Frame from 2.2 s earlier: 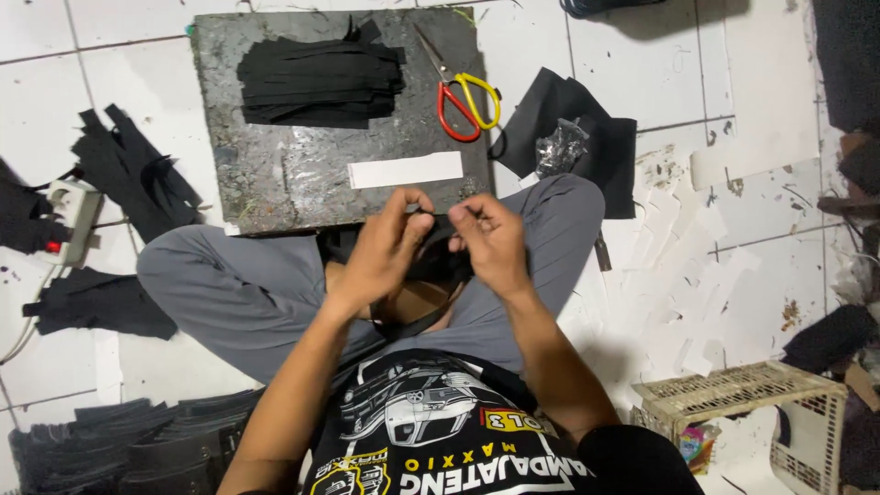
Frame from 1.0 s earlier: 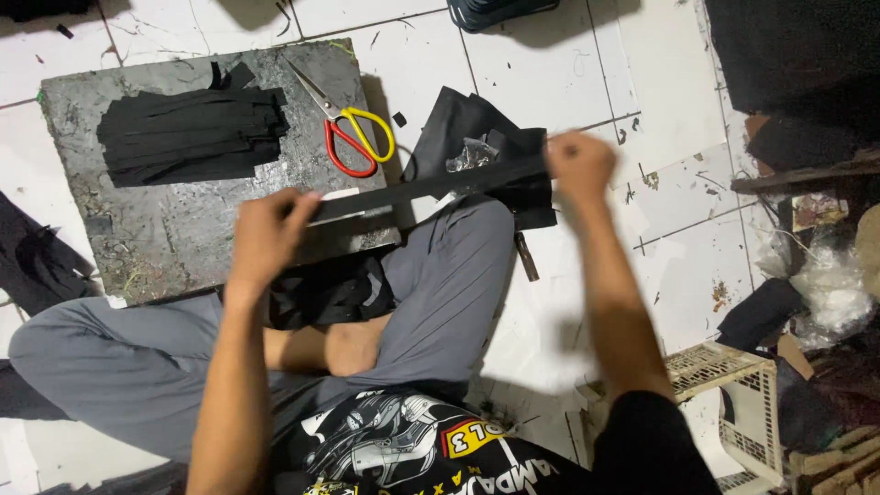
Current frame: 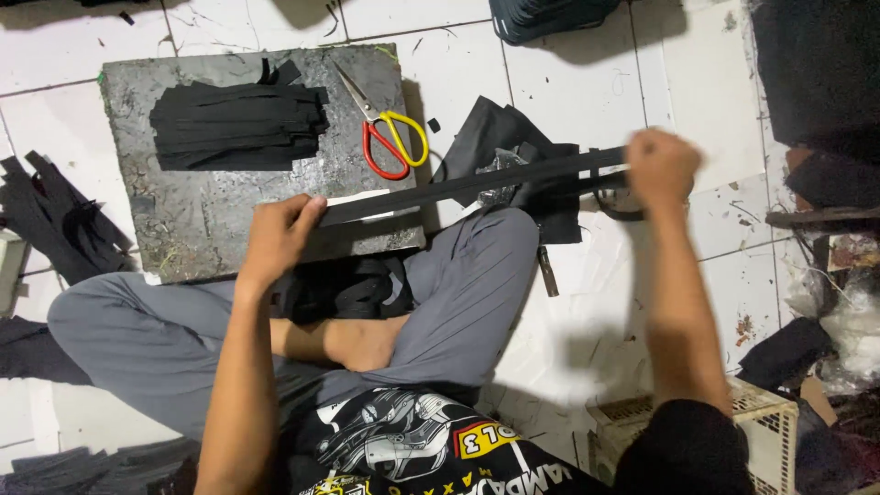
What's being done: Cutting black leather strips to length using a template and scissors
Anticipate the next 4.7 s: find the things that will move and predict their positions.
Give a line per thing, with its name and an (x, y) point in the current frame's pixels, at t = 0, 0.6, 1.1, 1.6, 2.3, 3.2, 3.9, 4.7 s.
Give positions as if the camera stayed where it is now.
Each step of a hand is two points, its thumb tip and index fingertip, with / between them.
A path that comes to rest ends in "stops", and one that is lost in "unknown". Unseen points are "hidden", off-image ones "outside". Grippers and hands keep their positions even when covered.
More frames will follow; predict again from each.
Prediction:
long black strip: (474, 183) (416, 213) (489, 193) (433, 219) (517, 189) (480, 195) (463, 218) (448, 244)
left hand: (318, 204)/(312, 229) (409, 198)/(398, 224) (332, 211)/(329, 242) (404, 211)/(393, 238) (345, 206)/(336, 239) (361, 211)/(354, 239) (449, 227)/(458, 194) (54, 312)/(87, 340)
right hand: (637, 130)/(635, 146) (423, 202)/(440, 232) (660, 132)/(659, 161) (465, 193)/(454, 200) (717, 135)/(712, 155) (603, 154)/(616, 179) (467, 209)/(480, 234) (749, 152)/(743, 187)

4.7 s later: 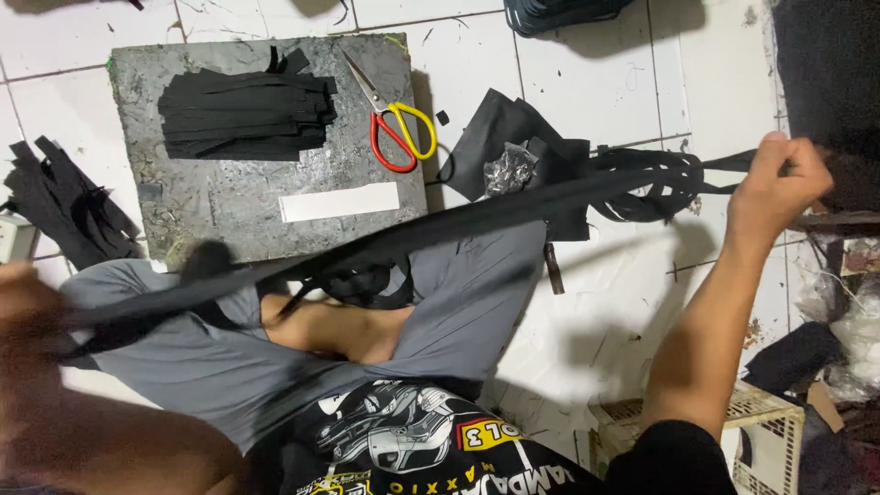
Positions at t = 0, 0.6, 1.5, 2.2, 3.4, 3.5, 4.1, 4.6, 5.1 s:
long black strip: (447, 224) (494, 189) (431, 213) (488, 209) (442, 200) (442, 216) (483, 186) (578, 176) (436, 210)
left hand: (53, 279)/(87, 308) (489, 193)/(501, 181) (422, 194)/(405, 223) (354, 198)/(347, 225) (93, 206)/(112, 251) (193, 212)/(190, 216) (383, 183)/(372, 207) (371, 196)/(356, 225) (390, 190)/(373, 229)
right hand: (771, 137)/(761, 174) (499, 188)/(506, 208) (443, 203)/(432, 217) (640, 150)/(647, 149) (749, 137)/(743, 171) (683, 149)/(672, 166) (602, 152)/(612, 177) (852, 115)/(851, 125) (474, 195)/(461, 206)

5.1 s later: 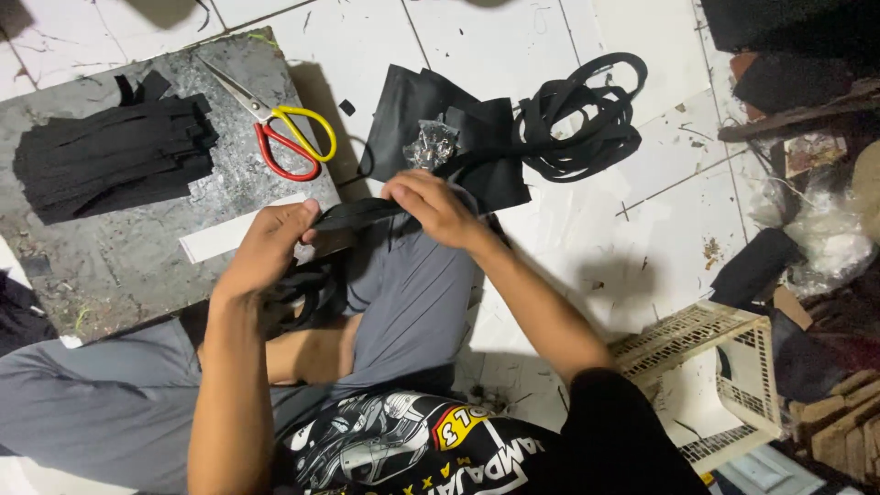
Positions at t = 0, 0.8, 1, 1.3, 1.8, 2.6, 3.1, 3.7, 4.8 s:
long black strip: (364, 212) (409, 200) (420, 195) (441, 191) (456, 184) (454, 118) (445, 54) (427, 156) (404, 168)
left hand: (310, 202)/(302, 246) (343, 207)/(349, 221) (308, 222)/(313, 237) (330, 240)/(338, 235) (438, 177)/(447, 180) (255, 149)/(265, 170) (95, 81)/(135, 98) (407, 139)/(399, 169) (397, 162)/(395, 179)
right hand: (400, 189)/(393, 202) (468, 164)/(473, 173) (517, 150)/(523, 161) (535, 149)/(539, 168) (472, 164)/(475, 173) (635, 63)/(640, 77) (728, 2)/(737, 7) (447, 131)/(452, 141) (408, 157)/(411, 170)

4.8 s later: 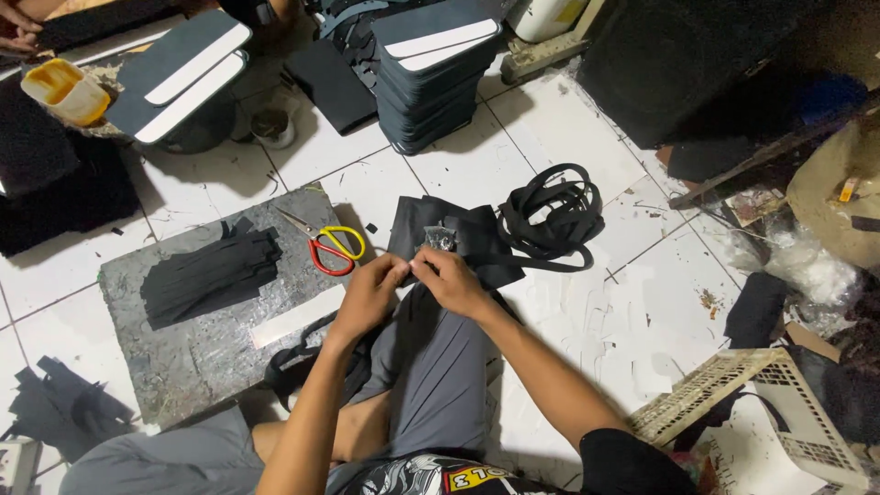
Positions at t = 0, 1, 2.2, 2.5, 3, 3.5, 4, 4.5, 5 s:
long black strip: (411, 274) (407, 252) (447, 241) (486, 222) (427, 253) (449, 237) (378, 271) (359, 250) (412, 295)
left hand: (405, 269)/(405, 283) (265, 310)/(269, 341) (388, 258)/(387, 276) (375, 257)/(370, 277) (407, 247)/(404, 265) (327, 271)/(328, 286) (360, 260)/(360, 284) (203, 300)/(201, 343) (316, 285)/(318, 267)
right hand: (413, 265)/(417, 275) (526, 191)/(531, 200) (507, 207)/(514, 216) (614, 160)/(616, 167) (441, 231)/(446, 248) (579, 180)/(581, 190) (388, 255)/(395, 268) (493, 200)/(494, 213) (456, 239)/(458, 248)

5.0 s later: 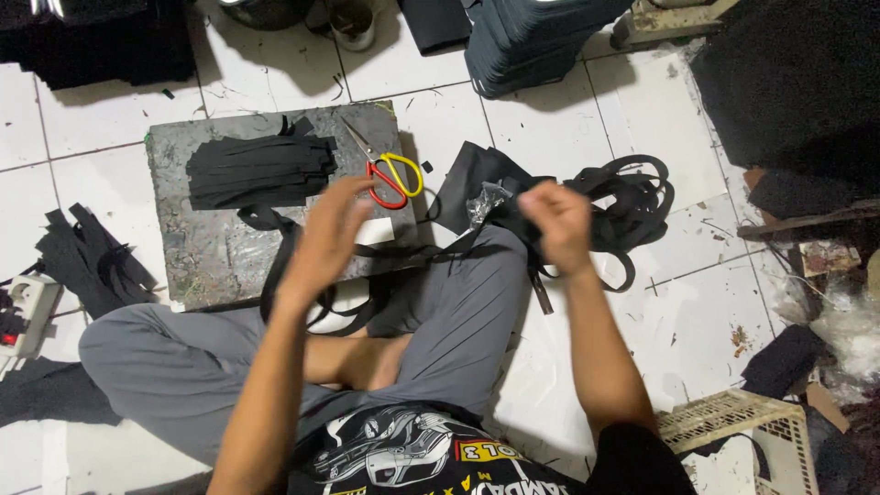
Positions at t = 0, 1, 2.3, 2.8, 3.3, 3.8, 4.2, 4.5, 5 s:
long black strip: (461, 245) (515, 204) (430, 250) (434, 229) (454, 219) (399, 207) (406, 235) (411, 246) (339, 242)
left hand: (368, 207)/(373, 188) (361, 230)/(357, 246) (400, 261)/(413, 258) (410, 247)/(424, 249) (319, 265)/(328, 275) (103, 202)/(116, 215) (396, 233)/(391, 220) (358, 278)/(355, 266) outside
right hand: (526, 200)/(524, 210) (679, 157)/(683, 169) (449, 239)/(459, 255) (452, 221)/(455, 235) (594, 175)/(590, 187) (661, 170)/(663, 185) (417, 228)/(415, 240) (456, 190)/(457, 200) (565, 159)/(566, 168)

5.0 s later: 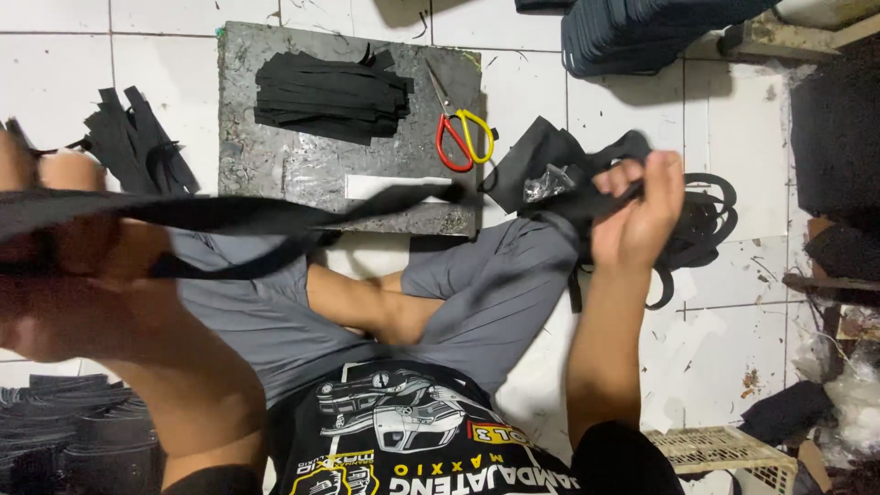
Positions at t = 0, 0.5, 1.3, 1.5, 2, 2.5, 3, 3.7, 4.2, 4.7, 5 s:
long black strip: (413, 197) (432, 242) (479, 205) (474, 192) (531, 172) (591, 189) (474, 213) (464, 205) (478, 219) (471, 215) (481, 210)
left hand: outside/(27, 227) (340, 188)/(354, 154) (463, 214)/(478, 200) (461, 198)/(475, 199) (390, 182)/(396, 190) (402, 198)/(406, 200) (457, 216)/(468, 224) (421, 202)/(426, 187) (422, 209)/(427, 211) (459, 213)/(462, 213) (414, 208)/(412, 219)
right hand: (656, 157)/(653, 167) (456, 237)/(460, 250) (488, 200)/(493, 218) (489, 185)/(495, 202) (678, 156)/(677, 176) (807, 172)/(805, 196) (490, 204)/(476, 193) (488, 207)/(483, 213) (499, 198)/(494, 185) (483, 198)/(485, 183) (545, 188)/(553, 174)

